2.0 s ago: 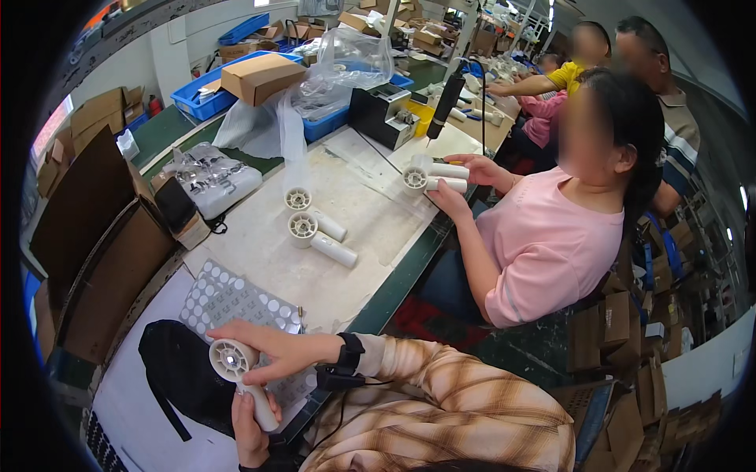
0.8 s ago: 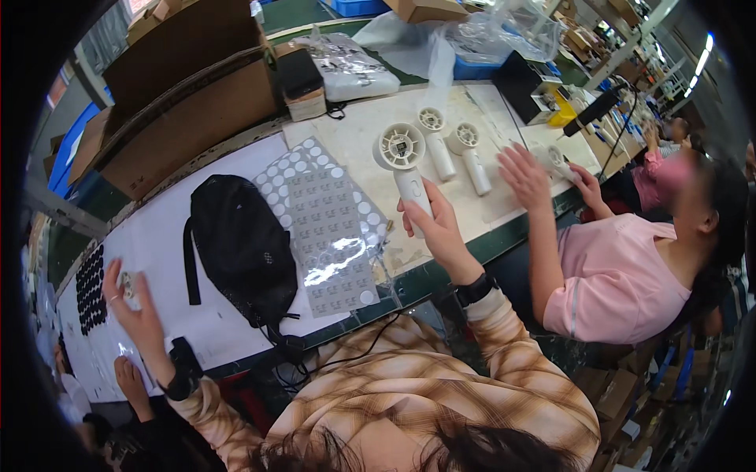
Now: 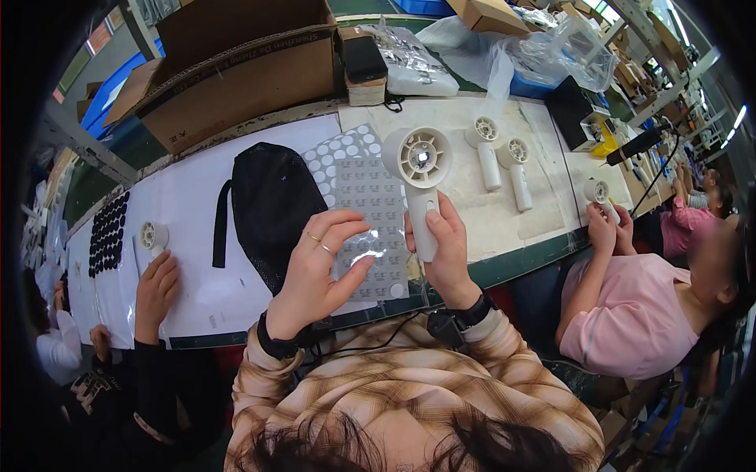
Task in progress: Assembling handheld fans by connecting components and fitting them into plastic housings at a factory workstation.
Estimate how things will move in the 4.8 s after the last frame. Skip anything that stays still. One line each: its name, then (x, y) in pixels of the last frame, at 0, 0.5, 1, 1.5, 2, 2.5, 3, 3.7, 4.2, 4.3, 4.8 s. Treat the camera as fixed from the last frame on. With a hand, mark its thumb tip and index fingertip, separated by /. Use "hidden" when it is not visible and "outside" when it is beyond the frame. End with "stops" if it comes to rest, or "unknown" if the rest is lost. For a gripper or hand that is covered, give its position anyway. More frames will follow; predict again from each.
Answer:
white handheld fan: (421, 192) (402, 196) (389, 204) (391, 215) (353, 266) (333, 277) (317, 307) (303, 307) (307, 308) (310, 309) (315, 309)
thin metal pick with brass handle: (427, 231) (427, 231) (427, 231) (427, 231) (427, 231) (434, 243) (463, 251) (404, 276) (394, 305) (396, 306) (381, 330)
left hand: (365, 260)/(364, 228) (368, 253)/(364, 224) (359, 246)/(353, 217) (378, 221)/(359, 168) (362, 255)/(342, 209) (334, 269)/(347, 215) (336, 318)/(342, 238) (302, 290)/(367, 255) (304, 295)/(378, 265) (304, 302)/(376, 268) (307, 305)/(376, 276)
right hand: (430, 211)/(413, 189) (417, 214)/(397, 198) (395, 209)/(385, 193) (396, 225)/(384, 204) (432, 239)/(423, 228) (445, 245)/(445, 239) (460, 249)/(444, 243) (421, 300)/(391, 290) (397, 324)/(387, 304) (398, 324)/(386, 307) (377, 348)/(365, 326)

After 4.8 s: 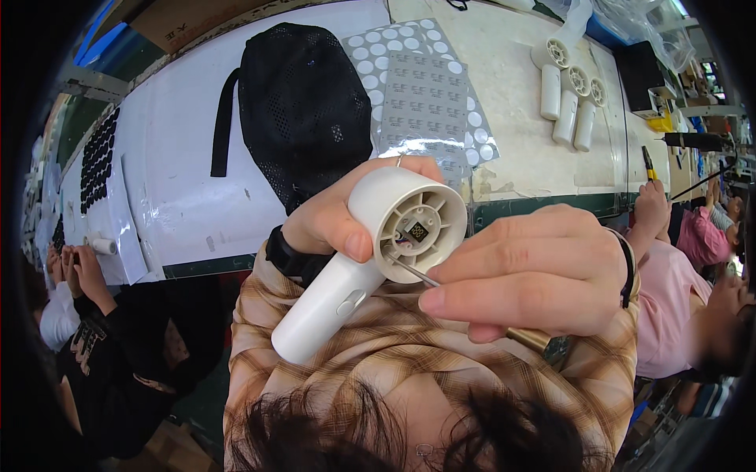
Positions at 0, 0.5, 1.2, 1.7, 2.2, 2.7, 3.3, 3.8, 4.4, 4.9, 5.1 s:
white handheld fan: (366, 260) (368, 261) (363, 263) (363, 254) (372, 253) (389, 237) (382, 220) (380, 248) (382, 250) (397, 220) (393, 213)
thin metal pick with brass handle: (470, 303) (482, 284) (469, 321) (436, 343) (453, 291) (440, 250) (473, 298) (479, 323) (494, 291) (474, 278) (469, 271)
left hand: (349, 249)/(442, 205) (342, 242)/(456, 218) (378, 242)/(465, 237) (383, 236)/(457, 238) (354, 220)/(416, 223) (394, 190)/(419, 210) (458, 186)/(448, 241) (429, 218)/(463, 248) (439, 251)/(476, 267) (399, 190)/(423, 196) (466, 180)/(465, 242)
right hand: (459, 329)/(448, 297) (446, 299)/(435, 267) (437, 321)/(439, 299) (417, 336)/(425, 310) (443, 292)/(436, 281) (448, 264)/(433, 242) (478, 322)/(459, 280) (456, 347)/(447, 317) (478, 334)/(458, 291) (484, 304)/(465, 260) (486, 301)/(467, 254)

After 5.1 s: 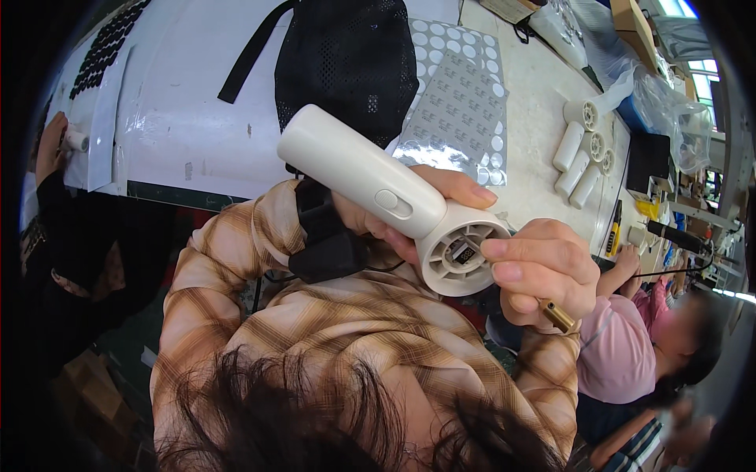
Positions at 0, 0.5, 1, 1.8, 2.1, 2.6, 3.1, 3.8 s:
white handheld fan: (404, 203) (410, 190) (410, 192) (415, 198) (409, 204) (400, 202) (385, 193) (411, 180)
thin metal pick with brass handle: (522, 286) (531, 248) (531, 248) (530, 221) (524, 229) (504, 274) (502, 260) (501, 238)
left hand: (485, 197)/(467, 254) (490, 186)/(443, 259) (489, 188)/(444, 261) (481, 186)/(440, 254) (476, 196)/(434, 255) (472, 171)/(447, 244) (436, 179)/(430, 232) (468, 167)/(429, 225)
right hand: (512, 317)/(498, 268) (503, 248)/(503, 225) (504, 247)/(502, 226) (538, 213)/(504, 205) (519, 229)/(500, 218) (491, 304)/(488, 264) (482, 279)/(474, 239) (485, 242)/(478, 210)

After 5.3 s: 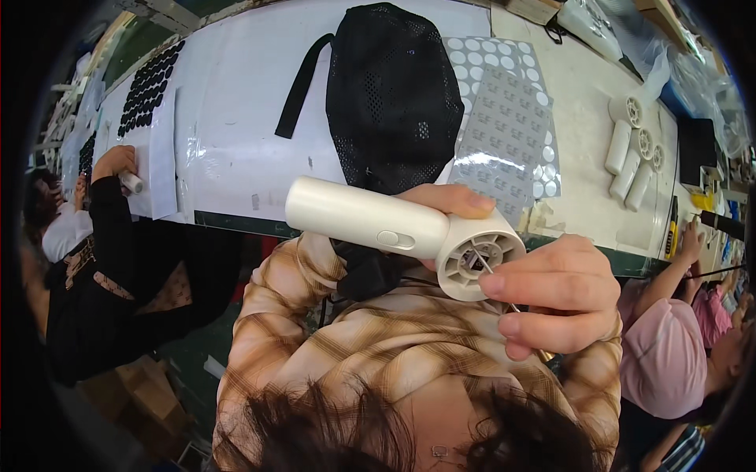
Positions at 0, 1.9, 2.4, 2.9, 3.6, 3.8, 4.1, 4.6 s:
white handheld fan: (416, 232) (416, 219) (442, 241) (466, 231) (496, 202) (493, 196) (489, 190) (486, 177)
thin metal pick with brass handle: (512, 304) (496, 307) (588, 220) (533, 155) stops
left hand: (468, 200)/(501, 244) (471, 205)/(466, 247) (480, 173)/(533, 217) (466, 123)/(540, 184) (489, 230)/(511, 205) (482, 224)/(506, 201) (481, 209)/(497, 194) (480, 187)/(495, 178)
right hand: (494, 340)/(504, 316) (483, 333)/(492, 320) (586, 238)/(590, 232) (555, 233)/(613, 173) (504, 218)/(555, 100) (502, 210)/(551, 94) (500, 197)/(543, 90) (499, 186)/(537, 85)

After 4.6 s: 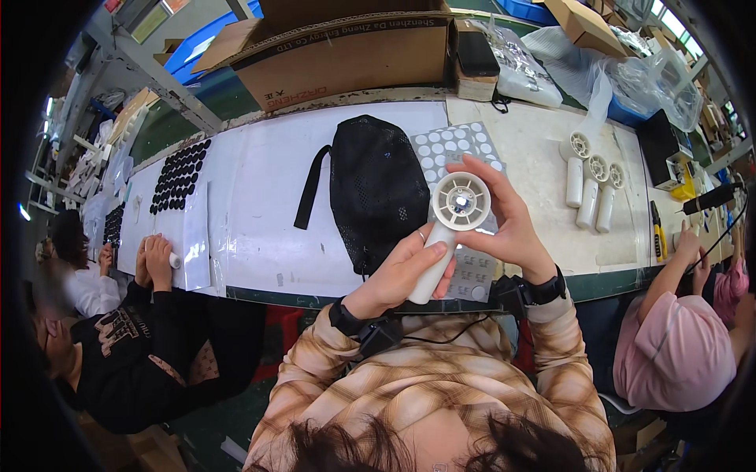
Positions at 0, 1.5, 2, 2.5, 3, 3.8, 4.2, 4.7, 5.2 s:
white handheld fan: (445, 235) (431, 211) (423, 215) (438, 215) (437, 214) (443, 220) (443, 221) (444, 221) (435, 214)
white handheld fan: (575, 164) (575, 159) (551, 181) (561, 208) (547, 208) (541, 212) (538, 212) (537, 212) (532, 208)
left hand: (442, 243)/(457, 236) (427, 225)/(440, 210) (425, 223)/(439, 214) (440, 224)/(444, 220) (439, 225)/(442, 218) (445, 231)/(442, 229) (444, 232)/(442, 228) (446, 232)/(442, 229) (438, 231)/(436, 221)
right hand: (456, 239)/(464, 158) (560, 185)/(574, 169) (559, 201)/(554, 183) (562, 226)/(559, 204) (549, 222)/(545, 204) (546, 219)/(537, 206) (543, 221)/(535, 205) (539, 222)/(534, 206) (533, 221)/(530, 204)

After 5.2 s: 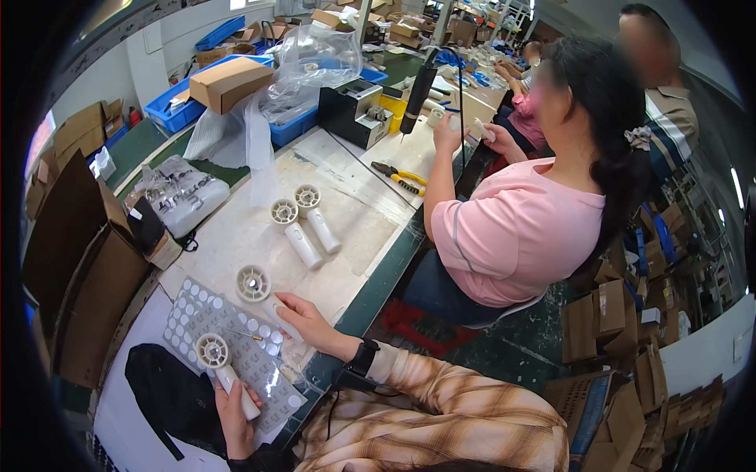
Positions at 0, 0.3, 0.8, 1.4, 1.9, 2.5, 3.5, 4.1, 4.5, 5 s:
right hand: (278, 309)/(268, 295) (286, 322)/(278, 290) (454, 114)/(475, 123) (442, 108)/(439, 105) (307, 290)/(299, 283) (315, 296)/(310, 293) stops

